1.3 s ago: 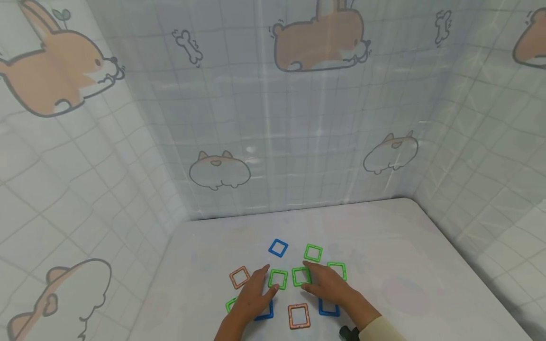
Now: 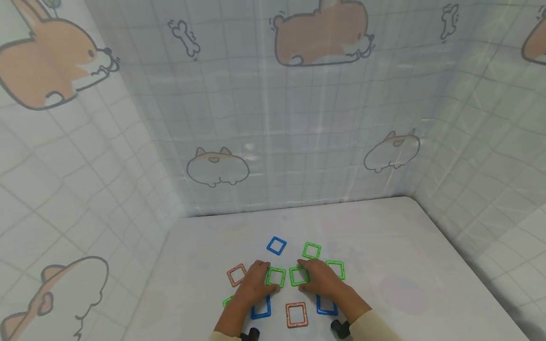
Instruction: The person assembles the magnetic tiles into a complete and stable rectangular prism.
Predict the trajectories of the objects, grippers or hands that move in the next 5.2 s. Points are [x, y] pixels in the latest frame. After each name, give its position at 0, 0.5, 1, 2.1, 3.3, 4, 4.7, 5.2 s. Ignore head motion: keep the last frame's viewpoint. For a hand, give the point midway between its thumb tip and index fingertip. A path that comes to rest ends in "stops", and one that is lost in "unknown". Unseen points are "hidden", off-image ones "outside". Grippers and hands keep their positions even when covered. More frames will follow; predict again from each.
left hand: [268, 278] [269, 278] [269, 279] [270, 281] [271, 280] [267, 273] [259, 269] [252, 269]
right hand: [290, 278] [291, 275] [292, 276] [292, 278] [290, 280] [292, 276] [297, 276] [309, 273]

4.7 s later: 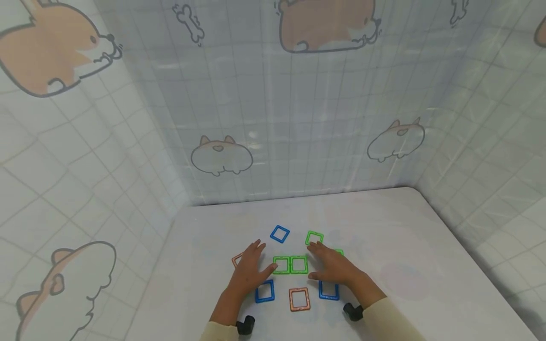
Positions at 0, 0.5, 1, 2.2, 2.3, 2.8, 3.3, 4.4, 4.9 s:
orange square magnetic tile: [239, 260] [239, 260] hidden [247, 260] [248, 260] [250, 261] [252, 260] [255, 255] [263, 256]
left hand: [263, 257] [256, 257] [253, 259] [242, 262] [242, 262] [245, 263] [247, 259] [249, 254] [257, 254]
right hand: [300, 264] [312, 261] [320, 261] [326, 261] [326, 261] [326, 261] [321, 261] [300, 267] [295, 269]

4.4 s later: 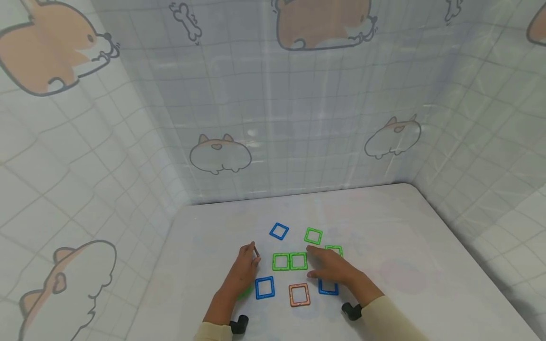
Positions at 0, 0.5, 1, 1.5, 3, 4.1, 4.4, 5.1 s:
orange square magnetic tile: [255, 252] [262, 253] [268, 254] stops
left hand: [249, 252] [257, 252] [263, 251] [266, 252] [268, 255] stops

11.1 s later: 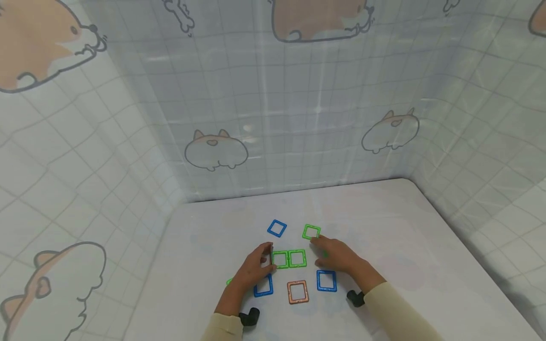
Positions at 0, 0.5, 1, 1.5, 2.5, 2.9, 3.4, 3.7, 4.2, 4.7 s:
green square magnetic tile: [327, 253] [327, 253] [327, 253] [333, 249] [332, 245] [334, 241] [333, 239] [331, 243] stops
right hand: [306, 254] [312, 253] [320, 253] [324, 252] [326, 248] stops

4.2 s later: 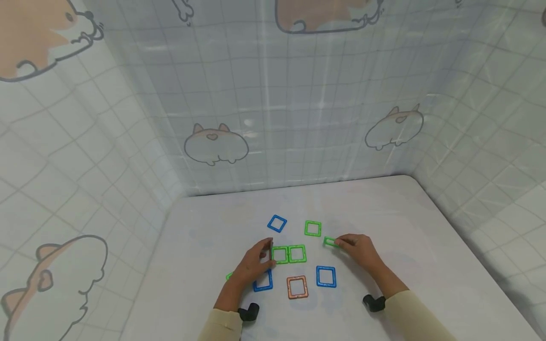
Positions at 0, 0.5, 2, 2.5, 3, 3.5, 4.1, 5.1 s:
green square magnetic tile: [332, 243] [332, 243] [313, 236] [302, 237] [292, 241] [286, 241] [282, 242] [279, 241]
right hand: [328, 244] [329, 242] [310, 238] [299, 239] [287, 242] [282, 242] [278, 242] [274, 242]

